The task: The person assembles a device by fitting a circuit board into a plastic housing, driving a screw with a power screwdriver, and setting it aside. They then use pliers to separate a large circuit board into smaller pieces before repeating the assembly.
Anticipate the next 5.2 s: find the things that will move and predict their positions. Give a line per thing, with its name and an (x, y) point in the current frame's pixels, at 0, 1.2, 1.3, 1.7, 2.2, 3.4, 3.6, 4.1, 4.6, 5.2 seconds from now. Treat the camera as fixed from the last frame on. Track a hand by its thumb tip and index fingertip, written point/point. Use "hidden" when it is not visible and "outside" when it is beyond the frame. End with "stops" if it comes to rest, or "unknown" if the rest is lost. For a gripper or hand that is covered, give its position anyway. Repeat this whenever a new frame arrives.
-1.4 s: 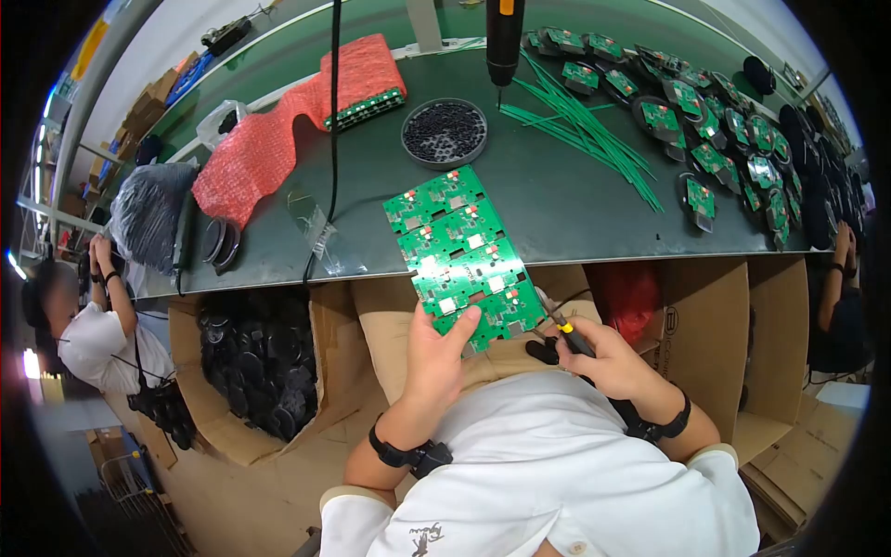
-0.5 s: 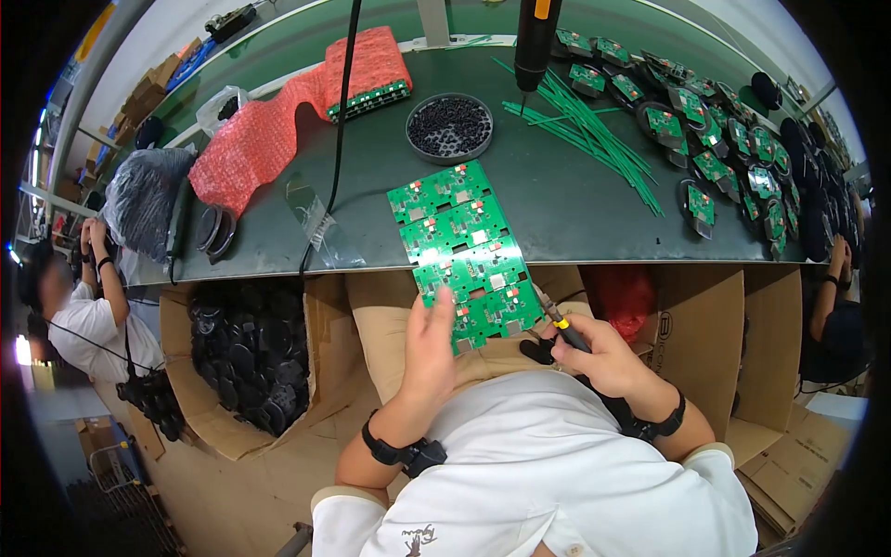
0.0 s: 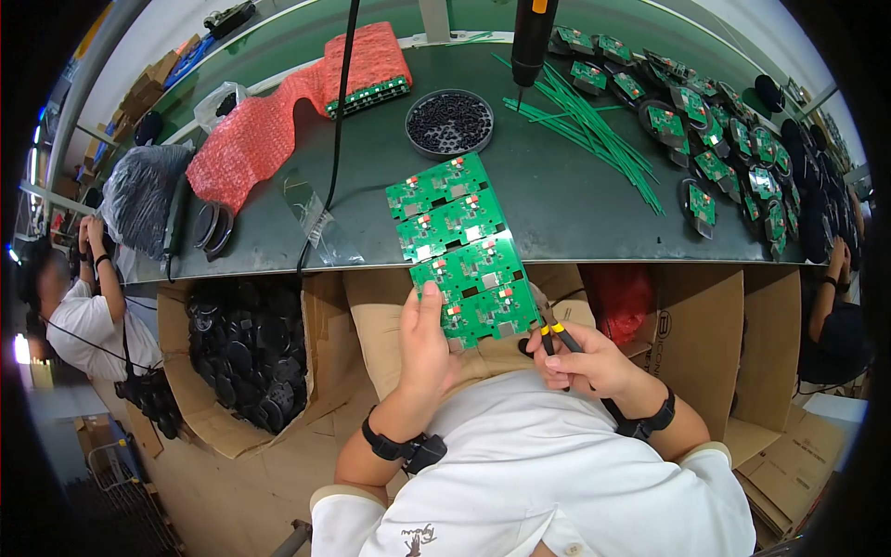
yellow-handled cutting pliers: (551, 329) (550, 310) (548, 315) (575, 297) (596, 303) (577, 330) (586, 308) (582, 289) (587, 299) (581, 284)
pair of green circuit board strips: (475, 288) (486, 309) (490, 314) (431, 333) (281, 203) (278, 162) stops
green two-board circuit strip: (451, 223) (459, 236) (450, 242) (481, 225) (504, 226) (486, 246) (487, 246) (496, 262) (505, 272) (498, 284)
small green circuit board: (461, 175) (473, 189) (456, 199) (494, 178) (521, 179) (513, 204) (513, 198) (519, 204) (526, 209) (520, 223)
small green circuit board: (411, 195) (420, 202) (400, 201) (444, 192) (470, 189) (462, 194) (457, 199) (456, 210) (464, 219) (453, 232)
thin green circuit board edge strip: (510, 235) (521, 256) (519, 270) (545, 253) (566, 251) (541, 285) (548, 278) (560, 280) (569, 287) (563, 293)
left hand: (430, 282)/(451, 271) (445, 294)/(470, 286) (456, 296)/(482, 290) (391, 293)/(410, 283) (251, 187)/(267, 181) (456, 242)/(444, 198) (466, 251)/(456, 198) (476, 262)/(459, 210) (487, 263)/(478, 223) (486, 283)/(468, 234)
right hand: (550, 361)/(533, 347) (553, 340)/(537, 334) (554, 344)/(535, 340) (569, 326)/(562, 317) (586, 330)/(580, 319) (575, 360)/(564, 343) (576, 343)/(562, 323) (565, 318)/(555, 302) (572, 336)/(557, 319) (567, 321)/(555, 299)

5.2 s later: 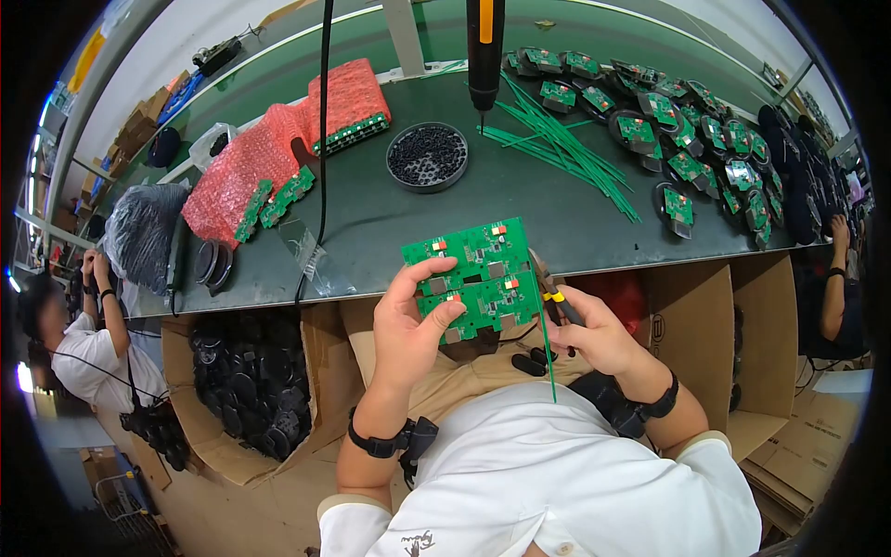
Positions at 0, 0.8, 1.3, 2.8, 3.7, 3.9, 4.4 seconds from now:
yellow-handled cutting pliers: (554, 297) (564, 292) (552, 95) (462, 90) stops
green two-board circuit strip: (480, 304) (495, 315) (446, 278) (296, 199) (284, 211) stops
small green circuit board: (494, 245) (506, 243) (442, 221) (293, 168) (460, 258) (472, 245) (556, 173)
small green circuit board: (433, 259) (453, 267) (401, 242) (264, 188) (426, 274) (447, 252) (382, 223)
thin green circuit board edge strip: (540, 306) (562, 304) hidden hidden hidden hidden hidden
left hand: (466, 303)/(447, 260) (468, 308)/(458, 267) (430, 268)/(412, 230) (277, 189)/(256, 178) (429, 272)/(419, 249) (443, 255)/(437, 232) (246, 227)/(230, 225)
right hand: (548, 333)/(535, 313) (572, 330)/(545, 313) (565, 118)/(570, 110) (533, 278)/(525, 273) (441, 255)/(444, 238) (458, 241)/(462, 222) (547, 166)/(547, 149)

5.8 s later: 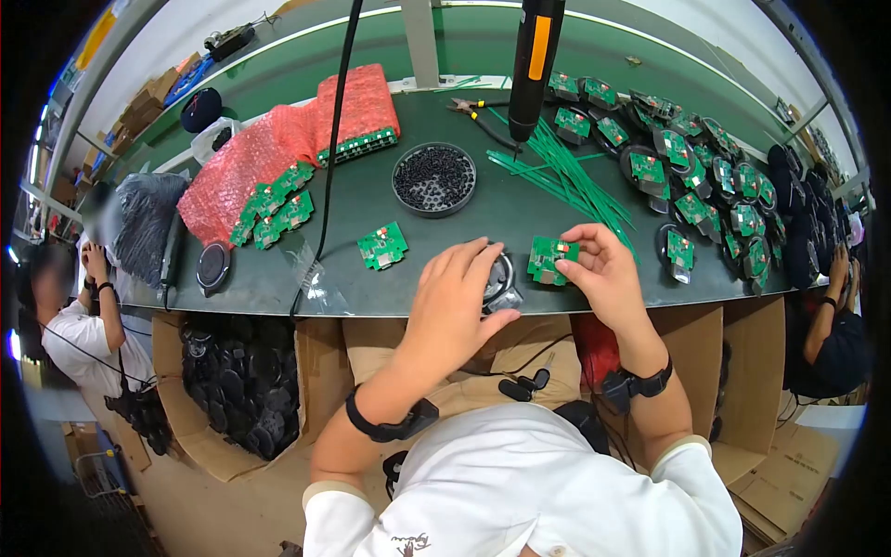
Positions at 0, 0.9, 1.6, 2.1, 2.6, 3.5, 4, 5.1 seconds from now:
small green circuit board: (553, 260) (493, 277) (493, 279) (485, 262) (488, 262) (491, 263) (486, 271) (485, 273)
left hand: (510, 316)/(502, 243) (491, 324)/(482, 253) (478, 318)/(482, 276) (482, 281)/(473, 257) (475, 284)/(477, 259) (477, 285)/(478, 262) (472, 299)/(473, 270) (484, 305)/(478, 276)
right hand: (559, 265)/(564, 235) (505, 275)/(504, 257) (503, 277)/(499, 258) (506, 289)/(493, 262) (506, 289)/(493, 258) (512, 285)/(500, 258) (512, 298)/(496, 264) (508, 301)/(500, 273)

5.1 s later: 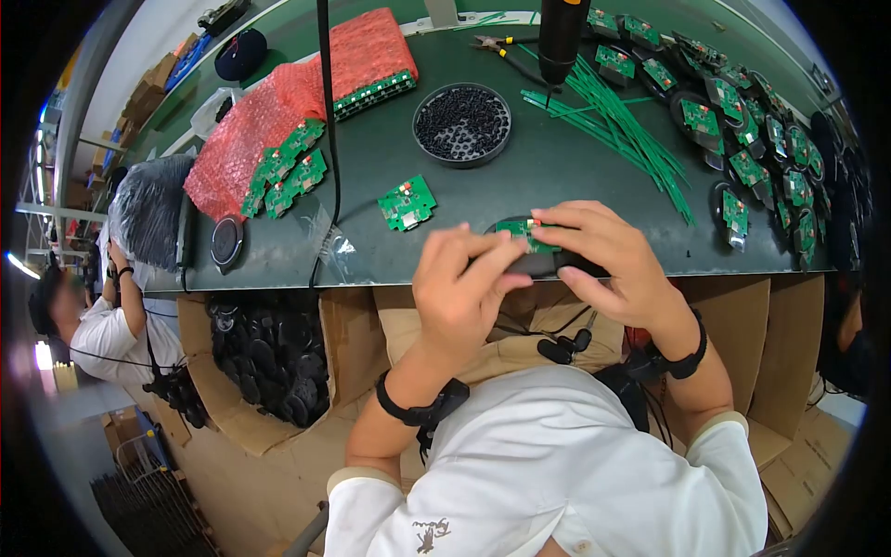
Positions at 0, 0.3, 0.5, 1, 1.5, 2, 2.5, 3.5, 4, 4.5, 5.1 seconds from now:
left hand: (526, 273)/(520, 240) (536, 257)/(532, 218) (524, 256)/(533, 227) (524, 254)/(529, 225) (512, 260)/(526, 234) (535, 306)/(528, 256) (539, 304)/(524, 257) (516, 243)/(515, 220) (513, 243)/(509, 235) (502, 251)/(500, 250) (502, 251)/(499, 262)
right hand: (556, 270)/(546, 237) (562, 248)/(555, 219) (563, 257)/(549, 226) (561, 258)/(547, 229) (563, 264)/(548, 234) (574, 268)/(557, 246) (540, 247)/(539, 234) (554, 257)/(545, 219) (560, 258)/(551, 223) (563, 262)/(547, 230) (568, 262)/(547, 235)

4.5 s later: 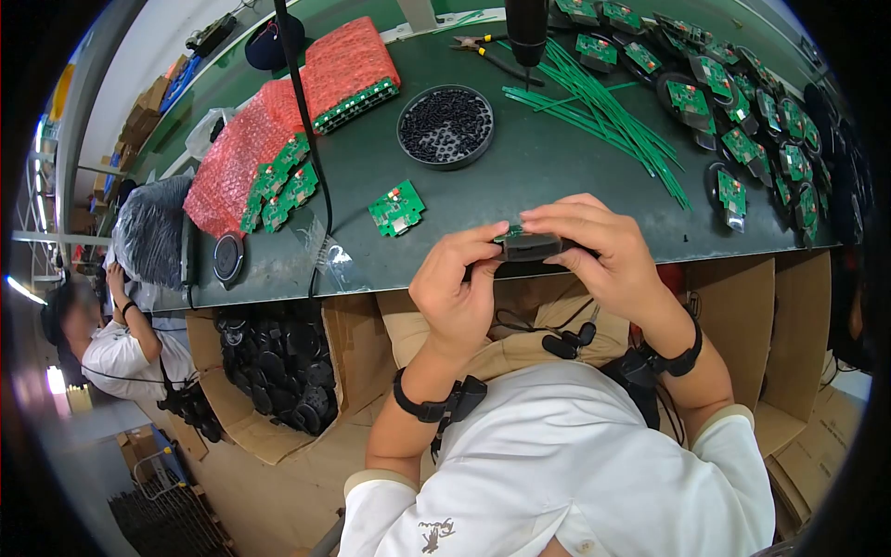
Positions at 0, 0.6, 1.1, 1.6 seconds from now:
left hand: (491, 250)/(487, 248) (490, 249)/(487, 261) (523, 279)/(516, 245) (537, 293)/(520, 249)
right hand: (553, 256)/(532, 225) (558, 255)/(533, 230) (567, 246)/(540, 227) (540, 240)/(534, 223)

